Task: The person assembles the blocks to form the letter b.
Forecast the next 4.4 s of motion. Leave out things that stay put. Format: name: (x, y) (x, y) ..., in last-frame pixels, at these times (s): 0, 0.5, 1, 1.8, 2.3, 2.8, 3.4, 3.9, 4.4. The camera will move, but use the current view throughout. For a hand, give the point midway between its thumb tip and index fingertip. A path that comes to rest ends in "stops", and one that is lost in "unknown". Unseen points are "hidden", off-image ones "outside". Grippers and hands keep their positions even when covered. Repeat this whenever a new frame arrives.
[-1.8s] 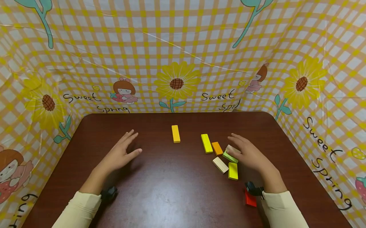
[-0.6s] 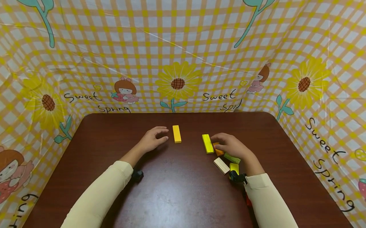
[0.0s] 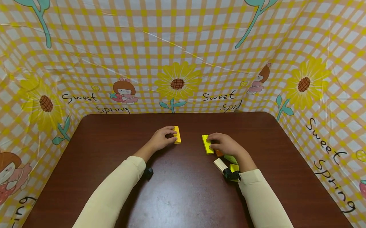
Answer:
long yellow block: (208, 144) (208, 144) (206, 145) (203, 146) (203, 146) stops
right hand: (217, 143) (218, 145) (216, 146) (212, 148) (211, 147) (208, 147) stops

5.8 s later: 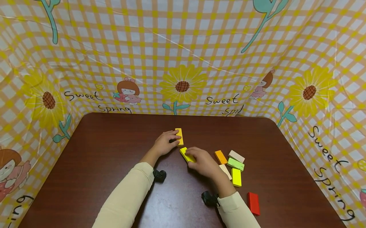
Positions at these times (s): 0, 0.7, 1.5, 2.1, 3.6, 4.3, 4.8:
long yellow block: (188, 156) (182, 158) stops
right hand: (196, 157) (192, 158) (191, 157) (190, 156) (191, 156) (192, 155) (205, 153)

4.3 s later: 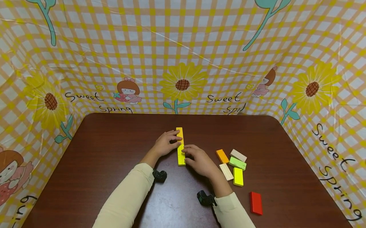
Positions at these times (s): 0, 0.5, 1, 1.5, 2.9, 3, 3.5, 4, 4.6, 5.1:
short orange block: (222, 156) (222, 156) (222, 156) (222, 156) (220, 154) (221, 154) (220, 153) (219, 153) (218, 152) (216, 151)
right hand: (193, 154) (207, 153) (221, 151) (229, 153) (229, 157) (229, 157) (228, 156) (227, 156) stops

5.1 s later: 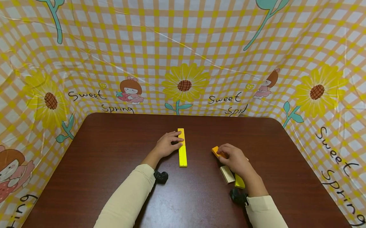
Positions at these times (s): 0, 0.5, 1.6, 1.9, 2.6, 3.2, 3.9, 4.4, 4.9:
short orange block: (218, 153) (214, 153) (202, 159) (198, 164) (191, 172) (188, 175) (186, 176) (184, 175) (184, 174)
right hand: (227, 156) (223, 155) (212, 162) (207, 166) (200, 174) (198, 177) (196, 177) (194, 175) (193, 174)

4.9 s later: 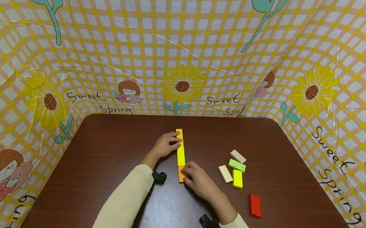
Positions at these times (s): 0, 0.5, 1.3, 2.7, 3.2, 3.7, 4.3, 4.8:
right hand: (191, 174) (191, 174) (199, 169) (231, 174) stops

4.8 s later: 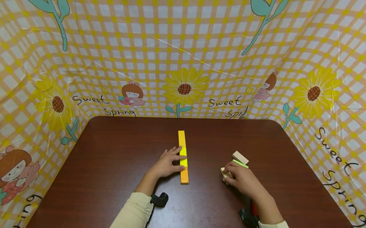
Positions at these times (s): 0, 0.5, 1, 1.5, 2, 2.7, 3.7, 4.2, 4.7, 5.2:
cream wood-grain block: (226, 175) (226, 175) (225, 174) (219, 173) (212, 177) (199, 183) (190, 192) (188, 195) (186, 193) (185, 192)
right hand: (232, 176) (232, 175) (232, 173) (226, 174) (219, 179) (205, 184) (198, 192) (198, 193) (196, 191) (195, 191)

